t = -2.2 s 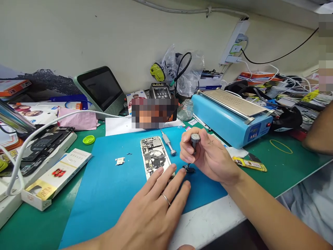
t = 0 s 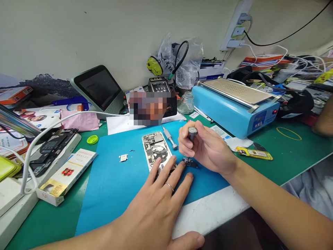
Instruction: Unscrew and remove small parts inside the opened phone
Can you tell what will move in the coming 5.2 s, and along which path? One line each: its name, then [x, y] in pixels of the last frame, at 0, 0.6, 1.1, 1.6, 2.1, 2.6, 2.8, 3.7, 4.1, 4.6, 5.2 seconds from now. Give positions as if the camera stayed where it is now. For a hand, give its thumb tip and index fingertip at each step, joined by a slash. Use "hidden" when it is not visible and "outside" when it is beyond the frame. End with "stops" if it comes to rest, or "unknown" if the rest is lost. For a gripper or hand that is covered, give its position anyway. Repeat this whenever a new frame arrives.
dark gray precision screwdriver: [192, 137] [189, 138] [189, 146] [189, 147] [191, 148] [192, 146] [195, 144] [197, 142] stops
small black phone component: [191, 163] [191, 163] [191, 163] [191, 163] [191, 163] [191, 163] [191, 163] [191, 163] [191, 163] [191, 163] [191, 170]
left hand: [203, 241]/[196, 176] [205, 241]/[195, 175] [201, 240]/[196, 171] [203, 241]/[196, 172] [203, 241]/[195, 171] [204, 241]/[195, 172] [203, 240]/[194, 173] [201, 234]/[191, 198] unknown
right hand: [194, 119]/[186, 137] [196, 119]/[187, 139] [195, 129]/[184, 151] [194, 130]/[184, 153] [194, 131]/[184, 153] [195, 129]/[185, 152] [198, 128]/[188, 151] unknown

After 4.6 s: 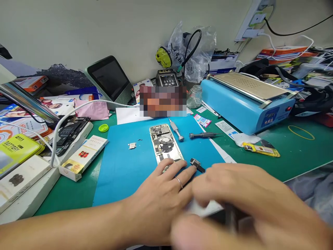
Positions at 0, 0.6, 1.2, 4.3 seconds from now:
silver precision screwdriver: hidden [216, 165] [200, 123] [262, 117]
small black phone component: [197, 165] [197, 160] [187, 126] [187, 125]

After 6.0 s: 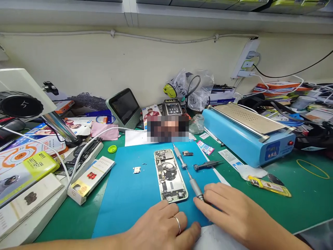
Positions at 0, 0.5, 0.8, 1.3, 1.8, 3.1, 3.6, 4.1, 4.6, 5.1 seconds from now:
dark gray precision screwdriver: [208, 165] [208, 165] [201, 167] [214, 177] [222, 181] [201, 160] [202, 167] stops
left hand: [199, 241]/[196, 224] outside/[197, 225] outside/[198, 226] outside/[199, 226] outside/[201, 227] outside/[196, 223] outside/[196, 224] outside/[196, 222] outside/[195, 221] outside/[196, 222]
right hand: [205, 203]/[196, 203] [209, 199]/[192, 193] [206, 168]/[198, 163] [217, 176]/[210, 174] [223, 182]/[218, 179] [211, 174]/[207, 181] [190, 154]/[186, 150] [190, 151]/[189, 152] [189, 152]/[188, 153] [204, 176]/[194, 173]

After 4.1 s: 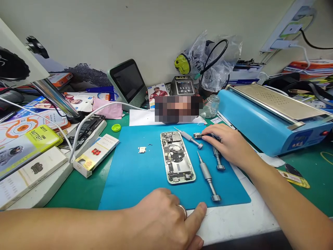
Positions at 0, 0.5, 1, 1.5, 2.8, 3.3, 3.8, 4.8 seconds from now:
dark gray precision screwdriver: [217, 157] [217, 157] [217, 157] [217, 157] [217, 157] [217, 157] [217, 157] [232, 167]
silver precision screwdriver: [207, 175] [207, 175] [207, 175] [204, 174] [217, 176] [219, 176] [245, 148] [224, 141]
left hand: [203, 241]/[204, 204] [203, 242]/[203, 203] [202, 240]/[203, 203] [198, 239]/[206, 210] [197, 236]/[208, 212] [198, 239]/[208, 213] [196, 240]/[206, 209] [198, 235]/[206, 209]
right hand: [202, 135]/[200, 136] [201, 136]/[199, 137] [218, 161]/[207, 158] [226, 190]/[203, 184] [240, 193]/[228, 186] [242, 192]/[231, 182] [259, 163]/[243, 155] [236, 164]/[224, 160]

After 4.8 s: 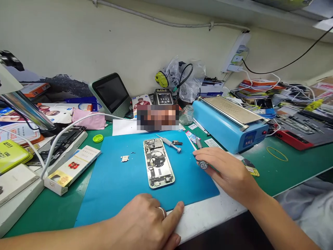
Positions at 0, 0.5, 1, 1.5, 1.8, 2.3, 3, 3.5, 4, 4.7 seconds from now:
dark gray precision screwdriver: [202, 164] [204, 167] [189, 158] [166, 158] [165, 158] [178, 155] [159, 181] [158, 180] [182, 153] [177, 157]
left hand: [178, 232]/[184, 206] [175, 235]/[184, 206] [185, 230]/[180, 199] [177, 212]/[180, 199] [175, 210]/[182, 200] [172, 208]/[178, 202] [171, 204]/[186, 201] [174, 207]/[185, 202] [173, 209]/[180, 198] [185, 223]/[180, 200]
right hand: [204, 161]/[194, 159] [202, 168]/[195, 161] [186, 165]/[184, 145] [163, 166]/[161, 144] [162, 165]/[160, 144] [172, 163]/[168, 146] [163, 176]/[160, 182] [162, 171]/[159, 180] [178, 151]/[180, 157] [176, 153]/[179, 159]

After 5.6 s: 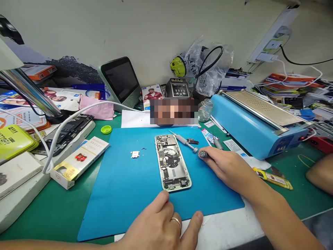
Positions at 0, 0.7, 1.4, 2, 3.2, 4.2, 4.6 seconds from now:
dark gray precision screwdriver: [203, 154] [205, 164] [241, 162] [222, 152] [233, 148] [223, 178] [222, 180]
left hand: outside/[197, 211] [207, 239]/[199, 209] [190, 224]/[202, 210] [192, 228]/[201, 211] [196, 213]/[199, 224] [199, 201]/[199, 190] [197, 197]/[201, 189]
right hand: [203, 155]/[199, 155] [201, 162]/[201, 167] [233, 159]/[217, 146] [218, 150]/[229, 131] [226, 148]/[248, 125] [239, 173]/[238, 158] [232, 173]/[234, 158]

